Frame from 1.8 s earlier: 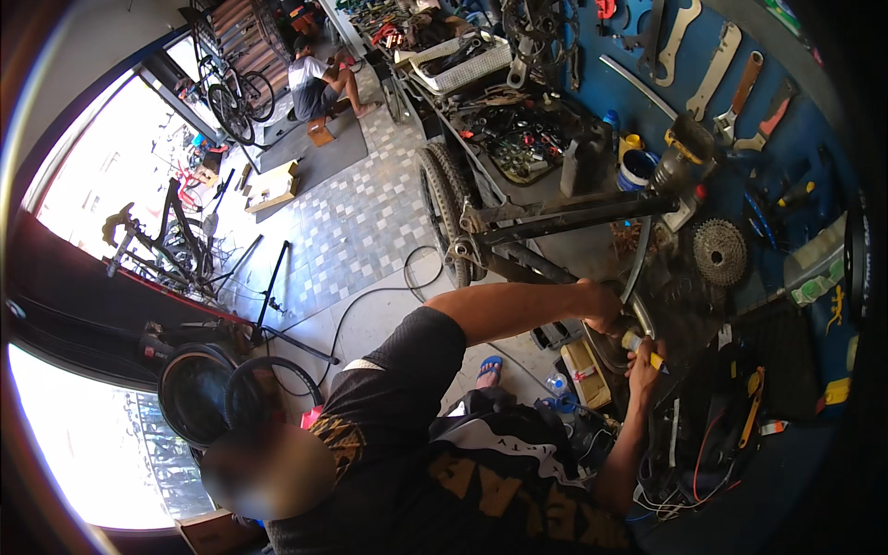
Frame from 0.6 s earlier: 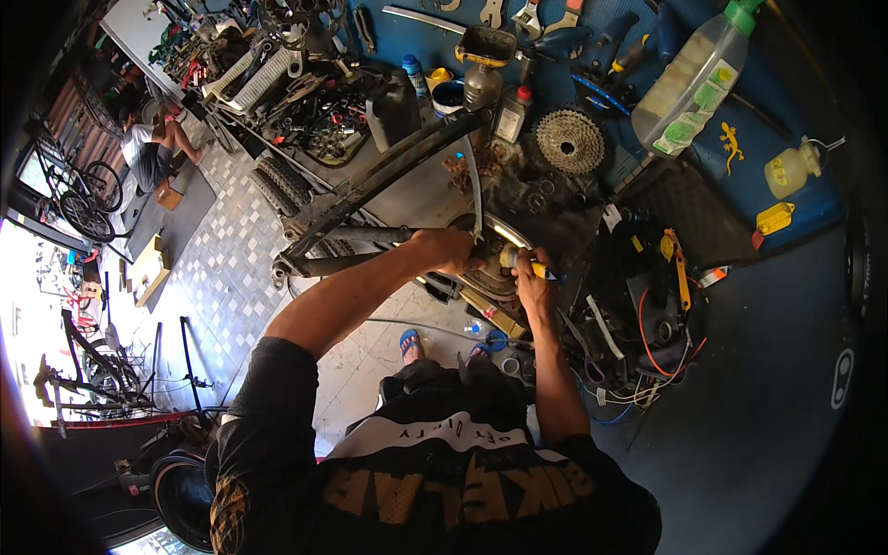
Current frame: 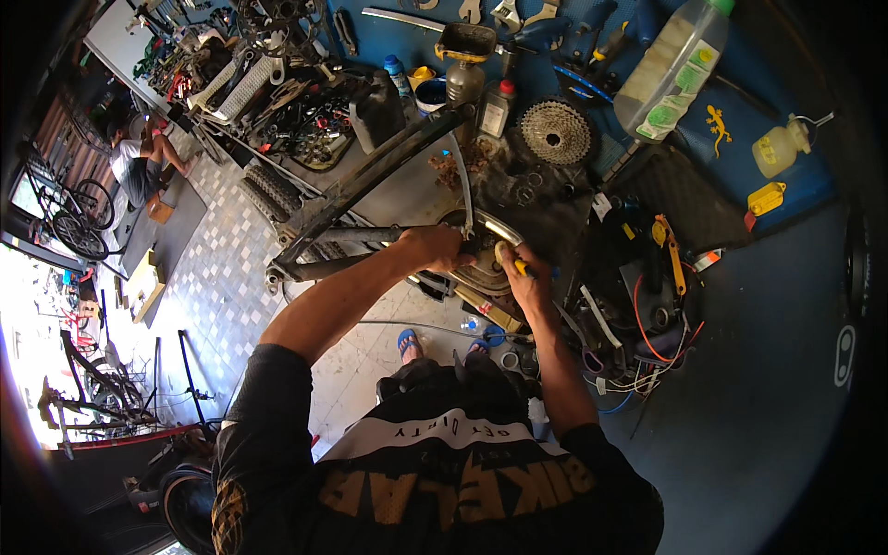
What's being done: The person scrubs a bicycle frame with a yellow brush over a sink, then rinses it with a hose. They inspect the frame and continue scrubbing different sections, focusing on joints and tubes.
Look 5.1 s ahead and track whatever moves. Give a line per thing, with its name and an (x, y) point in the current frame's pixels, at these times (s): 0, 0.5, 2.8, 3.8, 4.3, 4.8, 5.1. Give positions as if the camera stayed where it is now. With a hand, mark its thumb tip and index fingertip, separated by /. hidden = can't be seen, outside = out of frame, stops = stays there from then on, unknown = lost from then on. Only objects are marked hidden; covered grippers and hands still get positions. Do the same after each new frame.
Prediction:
dark bicycle rear frame triangle: (372, 197) (350, 208) (334, 224) (293, 387) (281, 429) (260, 434) (240, 432)
yellow-handled brush: (516, 264) (504, 269) (500, 250) (505, 263) stops
metal spray gun with hose: hidden hidden hidden (541, 331) (540, 328) (542, 343) (332, 374)
left hand: (477, 263)/(450, 255) (464, 260)/(439, 250) (435, 279)/(420, 252) (345, 344)/(339, 355) (321, 380)/(319, 394) (302, 390)/(299, 400) (278, 395)/(275, 398)
right hand: (504, 251)/(509, 251) (507, 264)/(496, 242) (462, 268)/(464, 242) (451, 388)/(452, 379) (525, 320)/(535, 323) (533, 330)/(534, 329) (330, 371)/(348, 356)

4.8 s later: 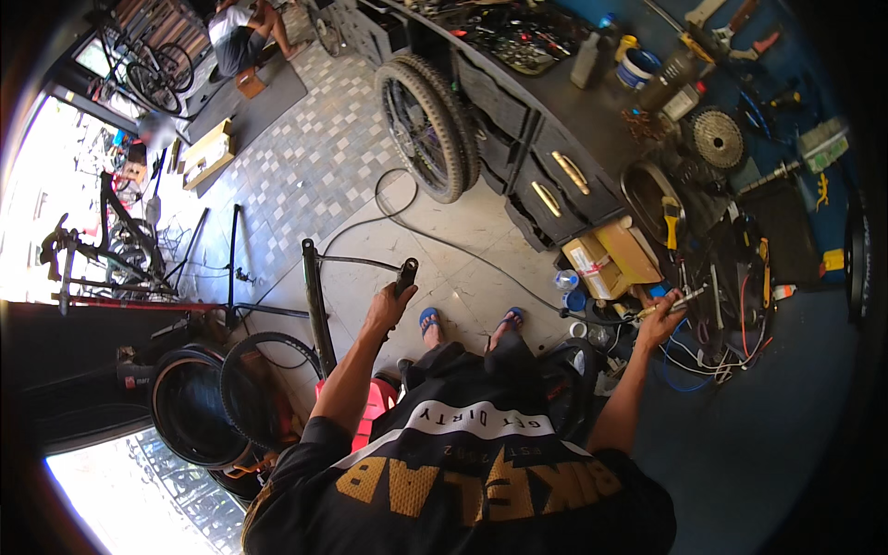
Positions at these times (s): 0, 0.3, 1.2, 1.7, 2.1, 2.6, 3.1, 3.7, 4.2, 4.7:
dark bicycle rear frame triangle: (340, 326) (305, 319) (286, 331) (303, 315) (320, 293) (322, 284) (325, 266) (493, 94) (588, 67) (597, 60)
metal spray gun with hose: (673, 302) (476, 273) (344, 282) (311, 263) (313, 272) (340, 267) (408, 258) (666, 286) (665, 297) (653, 301)
left hand: (416, 286)/(401, 298) (376, 287)/(364, 290) (347, 297)/(334, 297) (373, 290)/(359, 290) (408, 271)/(398, 259) (400, 287)/(392, 283) (346, 245)/(346, 211) (589, 107)/(602, 114) (642, 87)/(650, 93) (645, 89)/(653, 92)
right hand: (665, 290)/(659, 292) (466, 271)/(481, 264) (344, 288)/(359, 283) (306, 274)/(328, 260) (284, 253)/(313, 232) (329, 227)/(350, 220) (418, 205)/(423, 211) (639, 287)/(649, 275) (647, 293)/(642, 304) (638, 294)/(631, 312)

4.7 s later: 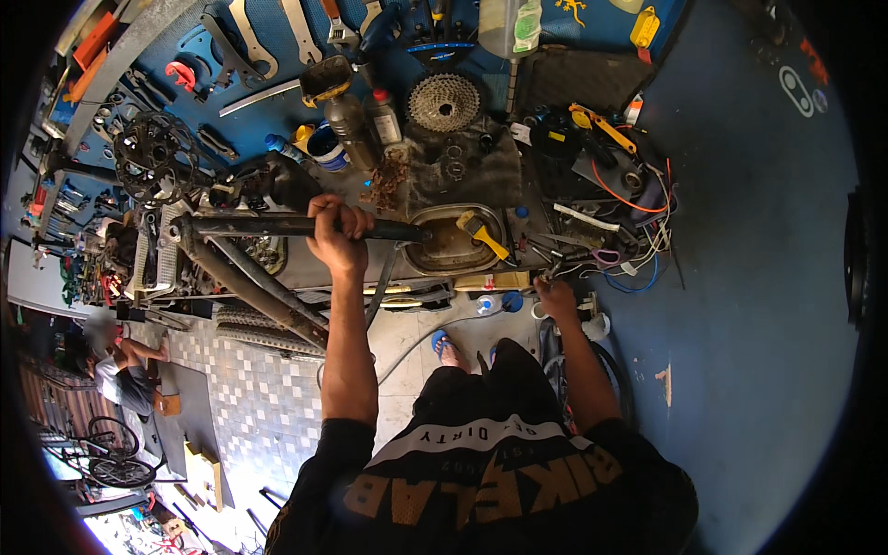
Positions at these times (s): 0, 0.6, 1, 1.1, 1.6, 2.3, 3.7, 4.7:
dark bicycle rear frame triangle: (277, 253) (320, 238) (324, 248) (322, 252) (323, 248) stops
yellow-handled brush: (481, 234) (481, 233) (483, 216) (480, 218) (491, 217) (492, 222) (490, 217) (496, 225)
left hand: (332, 206)/(337, 201) (375, 196)/(378, 192) (366, 200)/(365, 196) (362, 203)/(361, 198) (370, 199)/(369, 196) stops
right hand: (532, 282)/(544, 293) (490, 261)/(497, 238) (471, 227)/(478, 218) (465, 223)/(473, 214) (469, 218)/(473, 227) (471, 229)/(474, 224) (471, 221)/(477, 222) (476, 227)/(484, 230)

